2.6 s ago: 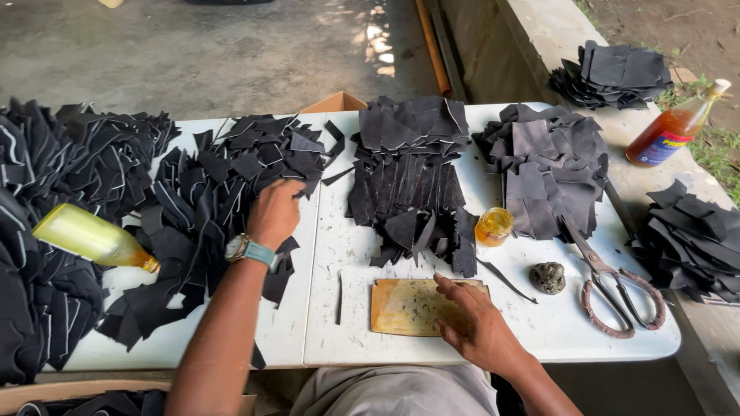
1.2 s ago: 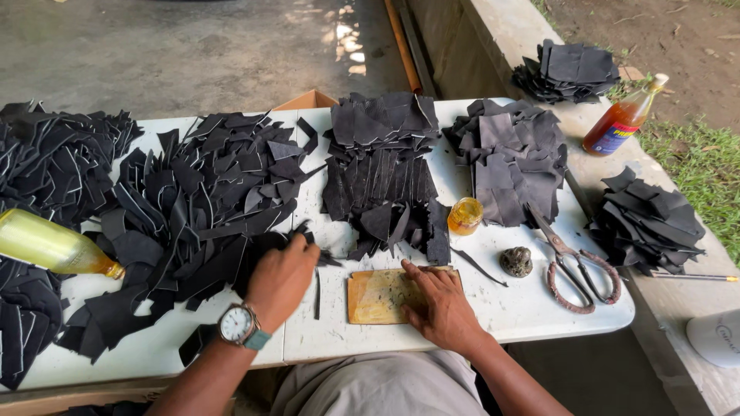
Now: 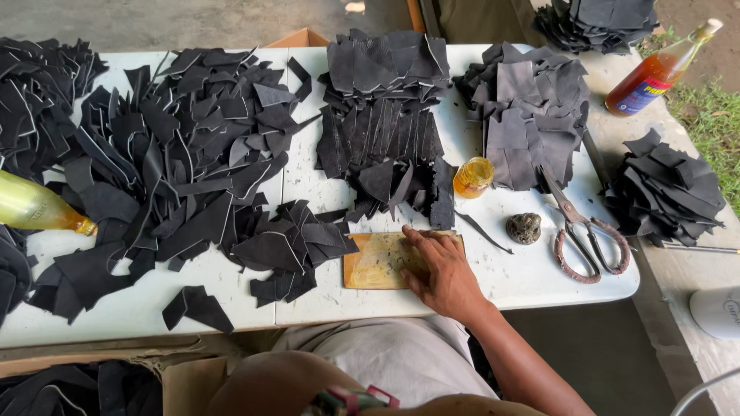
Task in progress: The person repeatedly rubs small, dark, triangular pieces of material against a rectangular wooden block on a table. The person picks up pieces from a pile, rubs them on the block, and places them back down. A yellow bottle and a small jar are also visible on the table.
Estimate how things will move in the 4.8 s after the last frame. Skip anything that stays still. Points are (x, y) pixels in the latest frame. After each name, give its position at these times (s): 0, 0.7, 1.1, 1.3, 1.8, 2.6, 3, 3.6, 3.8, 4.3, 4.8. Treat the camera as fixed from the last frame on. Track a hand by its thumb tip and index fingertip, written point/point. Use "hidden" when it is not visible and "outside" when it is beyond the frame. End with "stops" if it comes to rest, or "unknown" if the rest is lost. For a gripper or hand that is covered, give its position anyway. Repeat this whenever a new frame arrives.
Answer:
small glass jar of amber glue: (473, 178) (473, 178) (473, 178) (477, 185) (477, 189) (486, 192) (483, 185) stops
triangular black leather piece: hidden hidden hidden hidden (340, 242) (364, 203) (371, 209) (390, 204) stops
left hand: (309, 260)/(308, 242) (310, 229)/(322, 215) (285, 264)/(299, 256) (280, 259)/(286, 259) (337, 216)/(336, 195) (351, 196)/(349, 172) (372, 219)/(354, 161) (395, 230)/(389, 188) (394, 230)/(392, 197) (382, 220)/(372, 178) (401, 230)/(376, 165)
right hand: (406, 273)/(407, 227) (429, 262)/(432, 226) (486, 197)/(491, 168) (471, 201)/(475, 182) (469, 209)/(475, 192) (492, 217)/(492, 194) (499, 217)/(502, 191) (400, 248)/(434, 187) (402, 250)/(436, 189) (405, 250)/(441, 189) (409, 247)/(442, 188)

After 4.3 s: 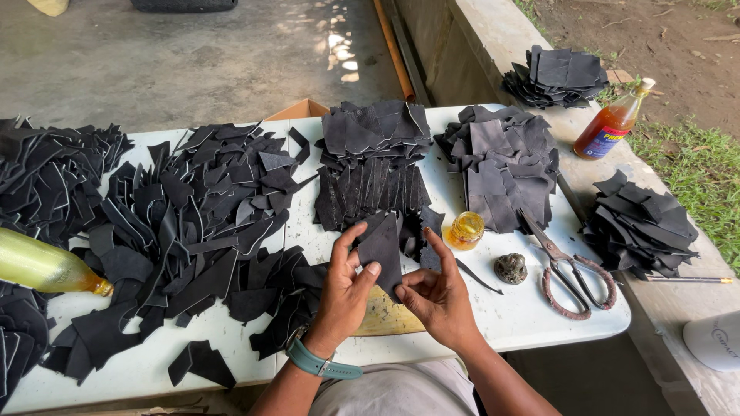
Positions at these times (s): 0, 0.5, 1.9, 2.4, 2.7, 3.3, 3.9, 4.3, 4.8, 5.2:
triangular black leather piece: (382, 253) (384, 251) (389, 301) (378, 302) (365, 299) (355, 294) (376, 314) (374, 318) (371, 316) (355, 304)
left hand: (376, 263)/(365, 224) (392, 272)/(367, 213) (394, 306)/(397, 264) (380, 288)/(386, 259) (368, 297)/(377, 256) (359, 291)/(356, 256) (378, 295)/(387, 268) (378, 297)/(386, 271) (373, 293)/(382, 266) (355, 284)/(358, 267)
right hand: (399, 291)/(430, 232) (402, 288)/(431, 232) (420, 279)/(441, 231) (437, 305)/(410, 270) (425, 288)/(423, 246) (415, 311)/(419, 258) (423, 320)/(405, 276) (420, 321)/(403, 279) (404, 336)/(389, 292) (468, 237)/(471, 216)

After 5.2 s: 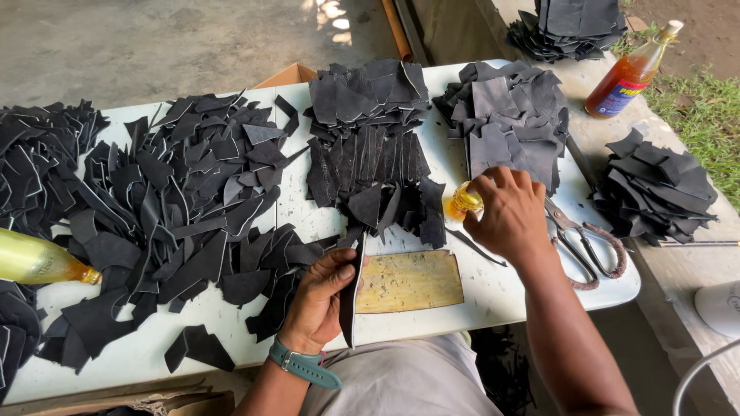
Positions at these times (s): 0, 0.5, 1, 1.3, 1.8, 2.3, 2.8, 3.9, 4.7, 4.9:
triangular black leather piece: (350, 289) (361, 278) (360, 274) (359, 267) (362, 252) (361, 252) (357, 248) (367, 292) (346, 261) (338, 251)
left hand: (349, 268)/(352, 251) (354, 285)/(359, 247) (354, 281)/(357, 239) (353, 272)/(354, 245) (366, 286)/(362, 228) (360, 287)/(360, 232) (353, 284)/(354, 238) (363, 304)/(369, 254) (351, 290)/(344, 223) (350, 280)/(334, 229)
right hand: (468, 213)/(471, 190) (467, 214)/(470, 200) (390, 323)/(369, 278) (402, 335)/(385, 301) (402, 321)/(387, 279) (387, 340)/(369, 297) (401, 344)/(383, 310) (399, 302)/(385, 261) (392, 326)/(371, 289) (395, 321)/(374, 291)

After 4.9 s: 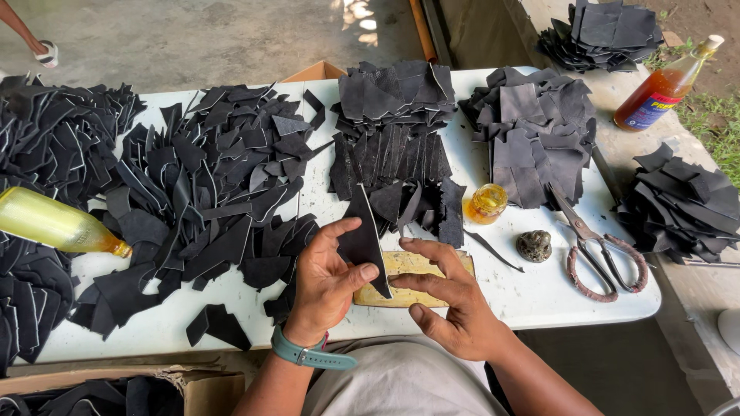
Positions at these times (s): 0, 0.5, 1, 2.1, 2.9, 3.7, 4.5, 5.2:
triangular black leather piece: (362, 240) (357, 244) (378, 264) (357, 269) (345, 257) (328, 168) (335, 167) (335, 167)
left hand: (372, 269)/(359, 219) (363, 268)/(358, 218) (371, 282)/(377, 238) (353, 254)/(350, 216) (341, 242)/(346, 215) (318, 164)/(324, 156) (326, 265)/(338, 247) (334, 221)/(327, 208)
right hand: (413, 312)/(394, 282) (408, 330)/(384, 298) (410, 318)/(390, 283) (415, 290)/(421, 235) (413, 289)/(425, 235) (412, 298)/(407, 262) (462, 245)/(476, 216) (485, 230)/(487, 208)

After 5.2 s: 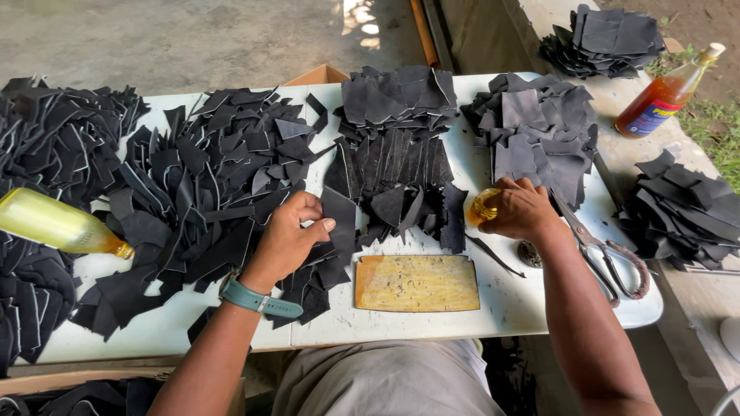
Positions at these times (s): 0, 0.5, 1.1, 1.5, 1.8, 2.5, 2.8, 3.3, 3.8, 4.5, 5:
long black leather piece: (340, 225) (352, 265) (378, 265) (393, 291) (390, 297) (384, 299) (382, 258) (370, 262) (367, 249) (377, 254) (368, 254)
left hand: (331, 225)/(324, 212) (345, 252)/(333, 222) (366, 265)/(371, 250) (384, 273)/(385, 245) (383, 278)/(384, 245) (380, 278)/(383, 241) (382, 265)/(373, 251) (369, 271)/(366, 242) (364, 270)/(364, 252) (373, 272)/(375, 242) (367, 275)/(365, 248)
right hand: (481, 233)/(483, 210) (497, 236)/(492, 214) (459, 291)/(445, 255) (448, 308)/(416, 267) (432, 306)/(405, 262) (421, 331)/(403, 294) (393, 309)/(414, 244) (434, 287)/(433, 255) (490, 218)/(489, 204) (402, 303)/(387, 254) (480, 211)/(496, 168)

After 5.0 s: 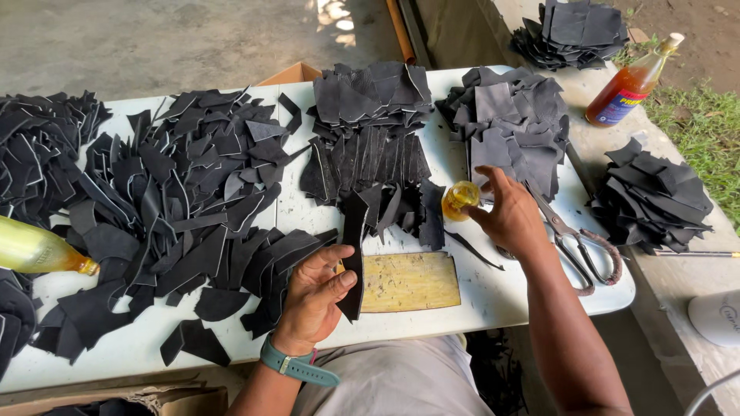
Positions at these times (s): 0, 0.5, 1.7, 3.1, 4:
long black leather piece: (353, 257) (355, 257) (361, 247) (348, 249) (356, 273)
left hand: (353, 278)/(350, 251) (354, 280)/(354, 250) (360, 281)/(360, 232) (348, 264)/(350, 246) (353, 277)/(351, 242)
right hand: (464, 209)/(478, 166) (450, 224)/(456, 199) (399, 333)/(371, 289) (411, 357)/(391, 332) (418, 259)/(411, 214)

